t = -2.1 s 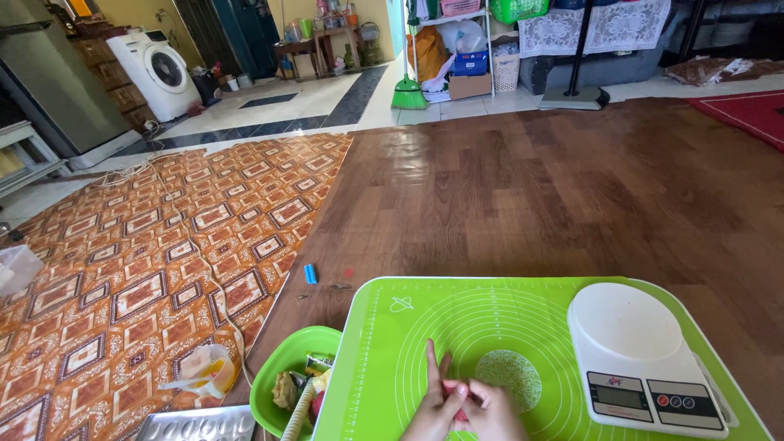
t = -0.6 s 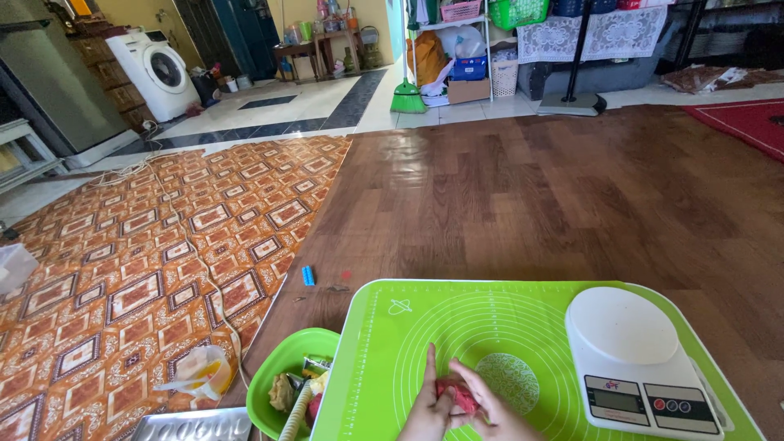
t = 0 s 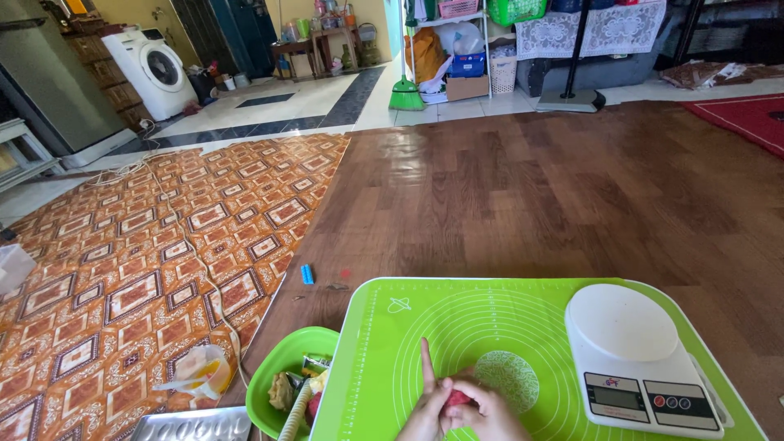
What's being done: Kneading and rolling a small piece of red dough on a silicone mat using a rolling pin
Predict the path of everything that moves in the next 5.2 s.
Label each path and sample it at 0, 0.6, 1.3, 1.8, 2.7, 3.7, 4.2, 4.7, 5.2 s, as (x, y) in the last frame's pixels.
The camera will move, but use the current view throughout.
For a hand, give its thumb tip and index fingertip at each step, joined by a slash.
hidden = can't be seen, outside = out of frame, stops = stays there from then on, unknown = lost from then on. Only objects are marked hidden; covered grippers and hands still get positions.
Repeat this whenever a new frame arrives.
left hand: (448, 382)/(427, 342) (441, 373)/(435, 342) (443, 376)/(453, 351) (448, 380)/(443, 347) (456, 391)/(448, 352) (452, 383)/(443, 350) (454, 387)/(438, 343) (460, 385)/(426, 343) (450, 379)/(442, 347)
right hand: (453, 409)/(442, 388) (442, 424)/(439, 378) (454, 406)/(448, 381) (454, 413)/(445, 382) (461, 408)/(445, 370) (457, 399)/(459, 357) (470, 402)/(450, 381) (460, 417)/(445, 382) (462, 399)/(449, 393)

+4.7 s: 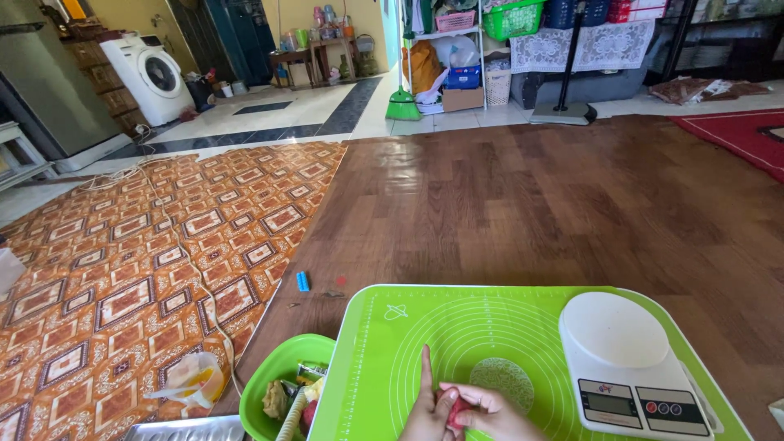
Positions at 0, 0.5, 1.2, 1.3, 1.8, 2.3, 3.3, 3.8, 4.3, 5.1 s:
small piece of red dough: (456, 413) (461, 408) (468, 397) (472, 402) (461, 397) (470, 389) (467, 383) (471, 383) (459, 397) (457, 399)
left hand: (456, 390)/(422, 348) (446, 384)/(438, 353) (460, 400)/(464, 375) (459, 396)/(469, 375) (455, 394)/(463, 376) (469, 412)/(469, 372) (473, 415)/(462, 360) (457, 392)/(457, 364) (454, 388)/(450, 357) (459, 404)/(473, 387)
right hand: (455, 422)/(441, 388) (458, 404)/(445, 399) (467, 401)/(454, 382) (471, 398)/(456, 393) (457, 419)/(447, 376) (474, 390)/(460, 381) (462, 390)/(450, 366) (467, 390)/(460, 376) (456, 418)/(451, 361) (457, 418)/(450, 369)

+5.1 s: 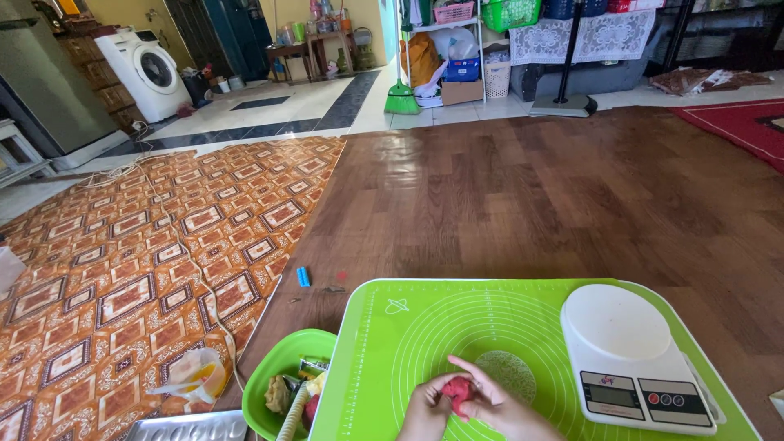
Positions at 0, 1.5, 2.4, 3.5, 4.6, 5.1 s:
small piece of red dough: (458, 392) (463, 405) (462, 390) (460, 403) (456, 409) (458, 411)
left hand: (460, 397)/(474, 380) (461, 419)/(483, 392) (457, 398)/(458, 356) (461, 392)/(468, 408) (450, 389)/(476, 379) (455, 389)/(476, 379)
right hand: (458, 411)/(451, 362) (461, 404)/(448, 387) (461, 396)/(454, 355) (447, 402)/(439, 380) (467, 397)/(441, 367) (450, 412)/(444, 383)

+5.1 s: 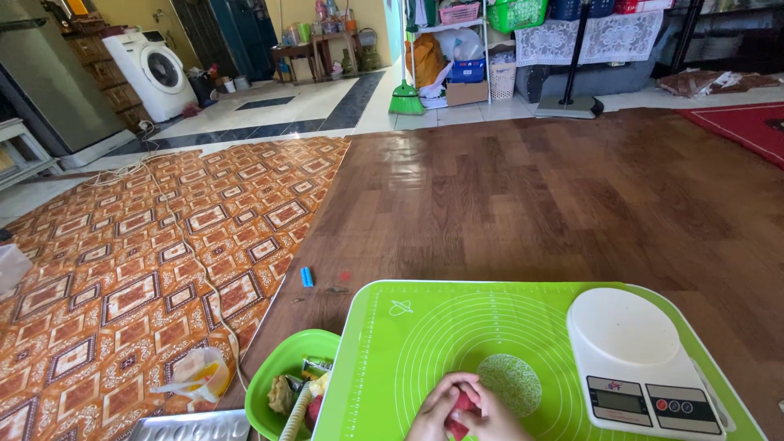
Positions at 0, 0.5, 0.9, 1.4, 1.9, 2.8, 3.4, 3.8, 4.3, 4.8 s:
small piece of red dough: (461, 413) (464, 412) (454, 407) (461, 394) (455, 409) (454, 395) (444, 389) (446, 391) (449, 407) (430, 389)
left hand: (458, 391)/(480, 381) (460, 398)/(475, 372) (447, 392)/(465, 377) (456, 385)/(472, 385) (432, 375)/(442, 411) (447, 384)/(434, 344) (442, 382)/(436, 347) (417, 368)/(452, 345) (449, 390)/(475, 370) (438, 365)/(442, 399)
right hand: (452, 413)/(447, 384) (459, 408)/(448, 375) (448, 435)/(450, 370) (449, 411)/(443, 379) (430, 421)/(432, 393) (448, 406)/(446, 382) (448, 409)/(461, 362) (452, 408)/(447, 366) (459, 408)/(469, 347) (454, 401)/(481, 335)

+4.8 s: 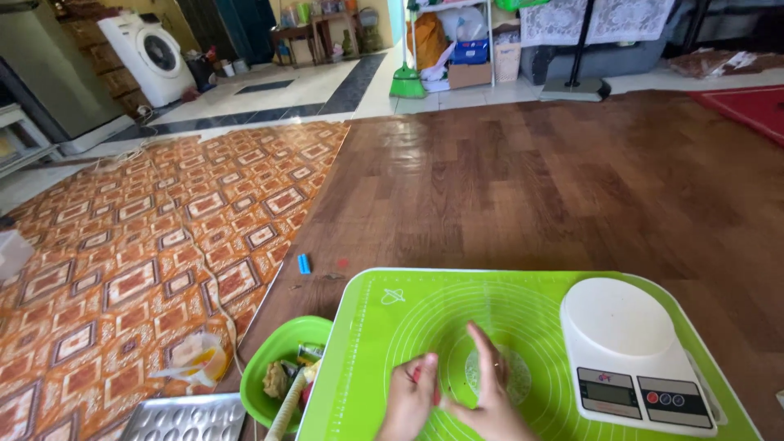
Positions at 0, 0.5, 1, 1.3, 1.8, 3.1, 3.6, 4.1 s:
small piece of red dough: (420, 379) (456, 418) (449, 408) (445, 403) (440, 396) (385, 411) (433, 407) (438, 395)
left hand: (429, 355)/(432, 389) (457, 372)/(467, 373) (519, 378)/(489, 325) (491, 336)/(451, 303) (321, 352)/(327, 331) (365, 382)/(394, 418) (404, 384)/(398, 359) (423, 367)/(414, 340)
right hand: (443, 391)/(473, 325) (500, 351)/(508, 317) (516, 351)/(519, 331) (514, 352)/(517, 333) (449, 424)/(439, 389) (405, 418)/(412, 388) (398, 399)/(413, 373) unknown

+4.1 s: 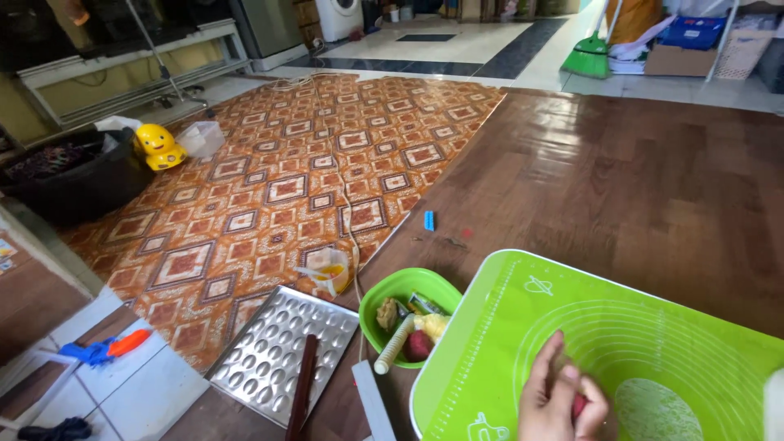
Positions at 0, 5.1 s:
small piece of red dough: (579, 408) (634, 400)

